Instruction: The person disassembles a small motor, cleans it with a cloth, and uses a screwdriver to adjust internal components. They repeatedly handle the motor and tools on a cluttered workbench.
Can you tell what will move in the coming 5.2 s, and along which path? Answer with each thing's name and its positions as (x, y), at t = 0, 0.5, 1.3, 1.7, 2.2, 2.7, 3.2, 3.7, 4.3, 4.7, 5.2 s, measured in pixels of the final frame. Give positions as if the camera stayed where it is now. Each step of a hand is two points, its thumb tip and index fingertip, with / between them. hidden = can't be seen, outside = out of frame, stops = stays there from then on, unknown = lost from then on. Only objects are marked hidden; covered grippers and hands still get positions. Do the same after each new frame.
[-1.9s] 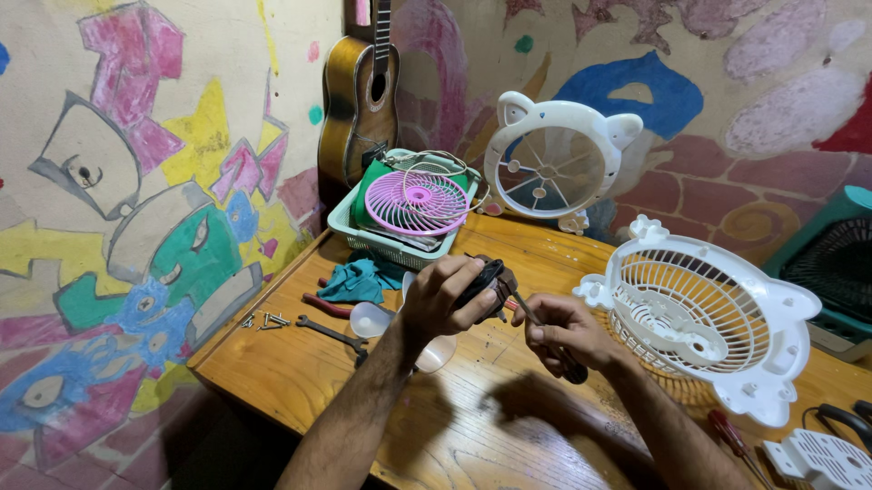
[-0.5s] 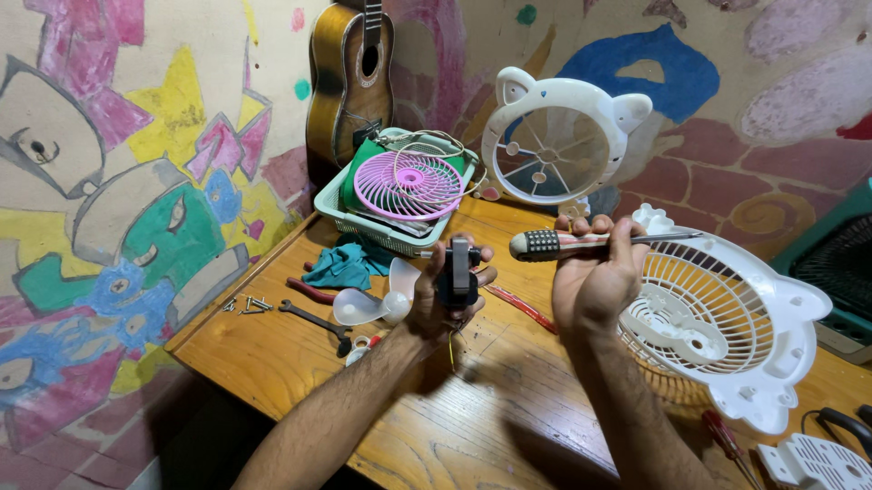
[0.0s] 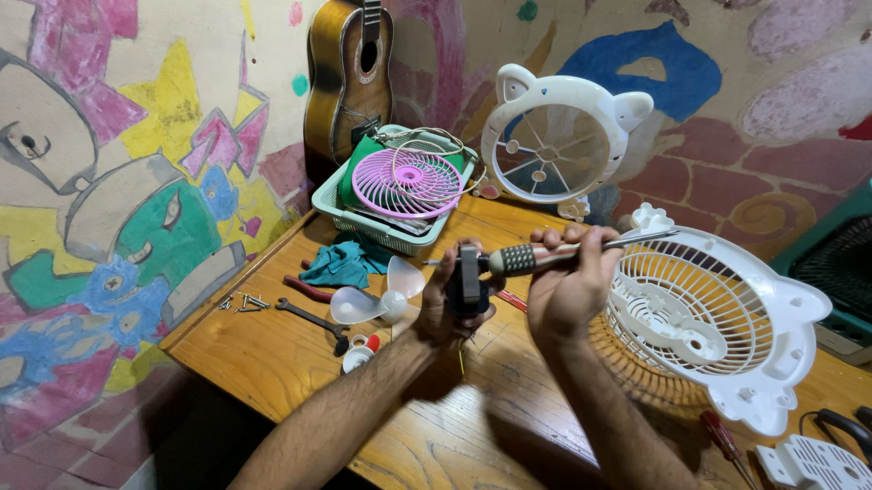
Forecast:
small black fan motor: (467, 279) (459, 277) (467, 282) (465, 280) (464, 254) (474, 259) (493, 265) (504, 272) (509, 280) (509, 314) (509, 335)
screwdriver with red, cream and black handle: (570, 250) (636, 235) (630, 238) (555, 258) (554, 257) (515, 290) (526, 288) (535, 288) (545, 293) (548, 331) (549, 341)
left hand: (447, 247)/(479, 249) (434, 247)/(467, 246) (445, 248)/(472, 251) (444, 247)/(468, 246) (429, 235)/(468, 233) (441, 231)/(480, 236) (457, 242)/(484, 243) (471, 253)/(482, 256) (483, 254)/(490, 259) (510, 324)/(508, 289) (506, 331)/(506, 306)
right hand: (603, 230)/(595, 231) (688, 218)/(669, 219) (674, 220)/(655, 218) (587, 239)/(575, 240) (561, 230)/(556, 212) (498, 250)/(490, 262) (517, 248)/(510, 273) (526, 251)/(520, 275) (519, 262)/(513, 277) (514, 306)/(521, 325) (518, 320)/(519, 328)

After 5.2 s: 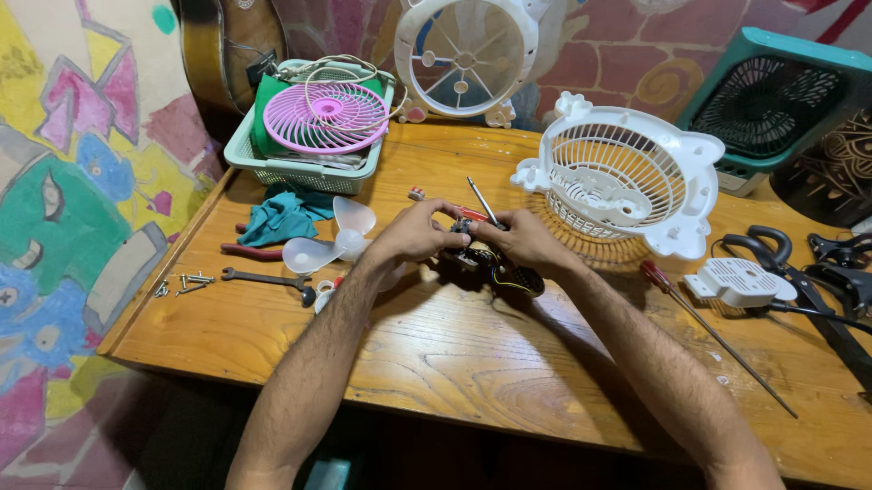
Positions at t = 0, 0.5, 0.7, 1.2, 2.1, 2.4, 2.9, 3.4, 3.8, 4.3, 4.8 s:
screwdriver with red, cream and black handle: (507, 242) (506, 245) (505, 245) (510, 258) (524, 262) (519, 270) (501, 261) (480, 251) stops
teal cloth: (283, 215) (283, 215) (283, 215) (283, 215) (283, 215) (283, 215) (283, 215) (257, 230) (259, 231) (260, 228) (241, 203)
left hand: (466, 242)/(460, 220) (468, 249)/(460, 226) (467, 253)/(458, 224) (469, 254)/(462, 225) (460, 250)/(447, 215) (395, 258)/(382, 233) (175, 264)/(171, 251) (187, 288)/(194, 276) (188, 279)/(190, 278) (189, 280)/(184, 276) (171, 174)/(162, 166)
right hand: (474, 229)/(477, 239) (475, 233)/(476, 241) (474, 233)/(476, 244) (480, 237)/(489, 241) (514, 264)/(512, 243) (513, 257)/(513, 229) (347, 258)/(343, 236) (256, 236)/(241, 213) (263, 225)/(240, 217) (248, 208)/(242, 200) (207, 162)/(202, 158)

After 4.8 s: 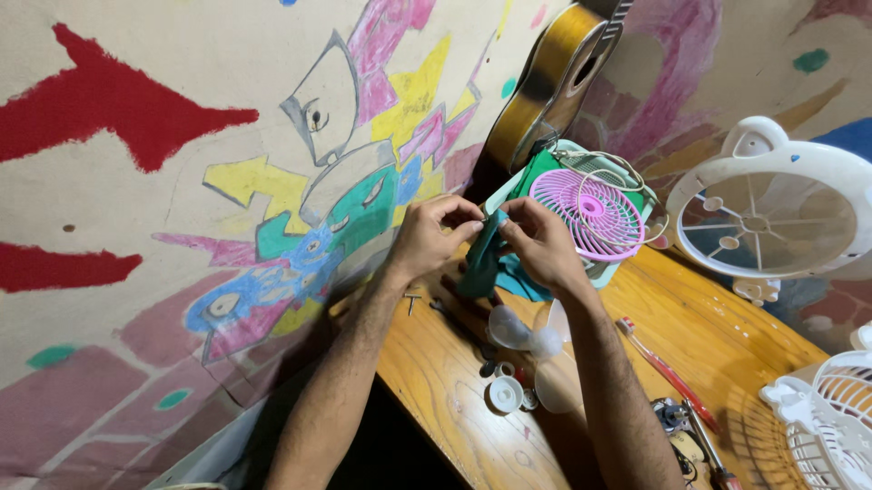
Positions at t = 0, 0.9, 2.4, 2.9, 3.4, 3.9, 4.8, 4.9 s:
teal cloth: (488, 255) (495, 225) (477, 222) (494, 230) (486, 228) (490, 234) stops
long metal screw: (485, 220) hidden (516, 191) (514, 196) (512, 201) (522, 200) stops
left hand: (478, 224)/(476, 215) (514, 194)/(517, 187) (480, 171)/(486, 200) (511, 188)/(524, 187) (510, 189)/(511, 194) (517, 198)/(518, 199) (512, 191)/(519, 204) (507, 189)/(519, 206)
right hand: (502, 223)/(498, 216) (541, 198)/(543, 181) (531, 188)/(526, 182) (527, 202)/(543, 170) (509, 212)/(533, 177) (526, 201)/(525, 196) (519, 211)/(525, 197) (523, 209)/(527, 199)

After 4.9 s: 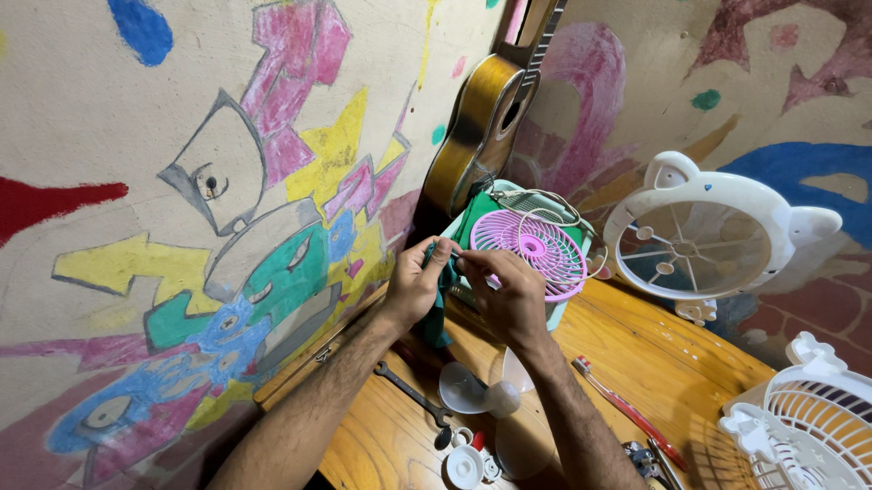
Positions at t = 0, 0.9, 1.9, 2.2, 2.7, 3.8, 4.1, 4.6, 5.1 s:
teal cloth: (440, 290) (445, 294) (449, 282) (433, 315) (428, 313) (436, 287) (435, 289) (418, 286) (429, 310)
long metal screw: (456, 253) (468, 248) hidden hidden hidden hidden hidden (479, 255) (473, 261)
left hand: (445, 244)/(459, 258) (457, 253)/(466, 251) (462, 261)/(444, 272) (448, 253)/(444, 274) (434, 245)/(451, 264) (442, 244)/(436, 264) (441, 243)/(439, 265) (438, 255)/(438, 246) (442, 283)/(433, 274)
right hand: (462, 263)/(465, 254) (475, 256)/(478, 245) (468, 261)/(462, 289) (454, 268)/(462, 279) (445, 290)/(446, 257) (449, 270)/(451, 268) (453, 277)/(455, 263) (492, 258)/(491, 250) (479, 264)/(480, 254)

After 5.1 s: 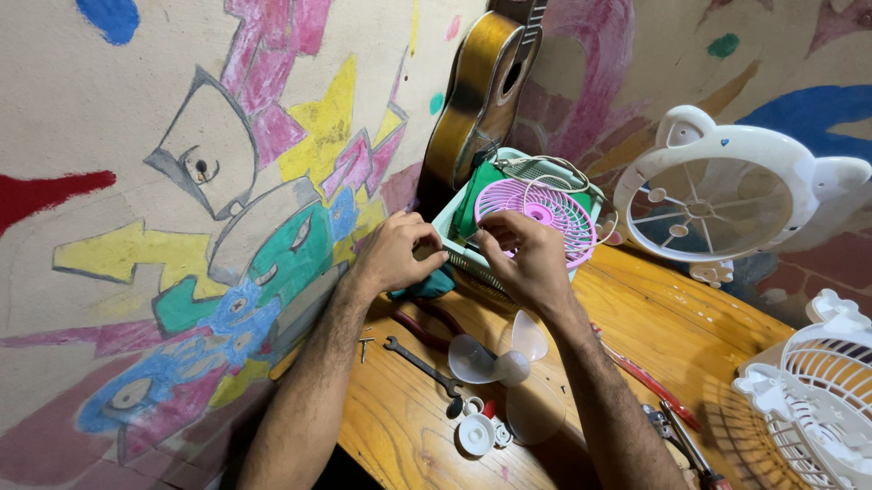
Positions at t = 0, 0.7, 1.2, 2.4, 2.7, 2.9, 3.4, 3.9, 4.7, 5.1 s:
small black fan motor: (658, 426) (658, 426) (658, 426) (650, 467) (651, 467) (651, 468) (653, 471) (664, 449) (736, 413) (811, 418)
long metal screw: (474, 231) (464, 239) (530, 288) hidden hidden hidden hidden hidden hidden outside
left hand: (445, 256)/(435, 247) (460, 248)/(458, 242) (521, 306)/(516, 288) (630, 460)/(624, 424) (631, 465)/(626, 430) (635, 468)/(625, 435) (657, 478)/(632, 460) (656, 435)/(629, 404) (710, 399)/(714, 343) (834, 443)/(821, 363)
right hand: (481, 235)/(482, 225) (471, 249)/(469, 230) (545, 292)/(544, 277) (666, 454)/(663, 441) (668, 458)/(663, 445) (673, 459)/(661, 442) (665, 454)/(663, 437) (694, 444)/(693, 432) (806, 427)/(826, 429) outside

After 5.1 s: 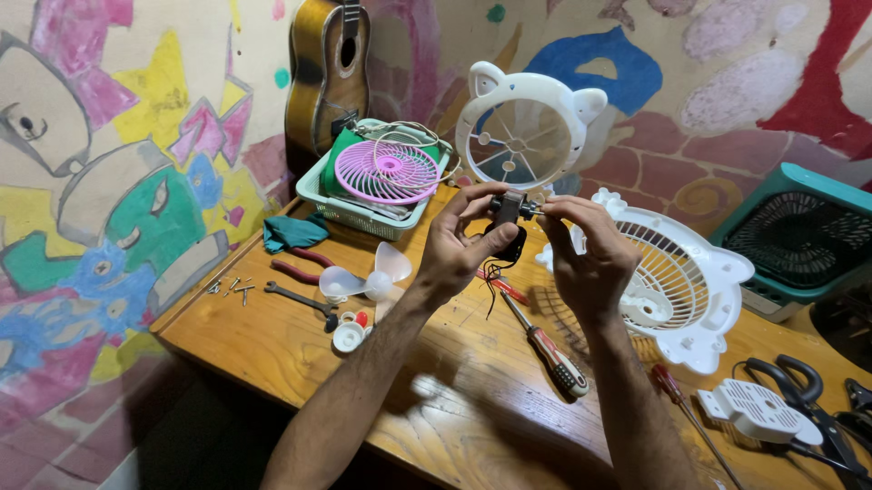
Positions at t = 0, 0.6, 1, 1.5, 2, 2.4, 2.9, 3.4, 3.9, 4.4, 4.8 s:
small black fan motor: (507, 225) (585, 201) (622, 197) (641, 191) (635, 193) (632, 198) (628, 188) (630, 190) (628, 186) (632, 192) (604, 193)
long metal screw: (537, 210) (608, 204) (647, 198) (661, 197) (658, 195) (655, 193) (652, 191) hidden hidden hidden hidden
left hand: (512, 231)/(506, 189) (587, 227)/(584, 177) (620, 215)/(620, 168) (634, 215)/(637, 167) (629, 205)/(623, 162) (631, 210)/(632, 166) (629, 202)/(623, 153) (631, 212)/(615, 153) (624, 206)/(607, 174) (629, 216)/(613, 183) (591, 178)/(592, 167)
right hand: (543, 215)/(553, 206) (616, 207)/(618, 208) (652, 198)/(660, 200) (684, 185)/(661, 212) (632, 202)/(654, 178) (636, 207)/(650, 186) (656, 192)/(668, 188) (670, 190)/(663, 199) (654, 200)/(662, 193) (678, 189)/(652, 210) (625, 191)/(640, 190)

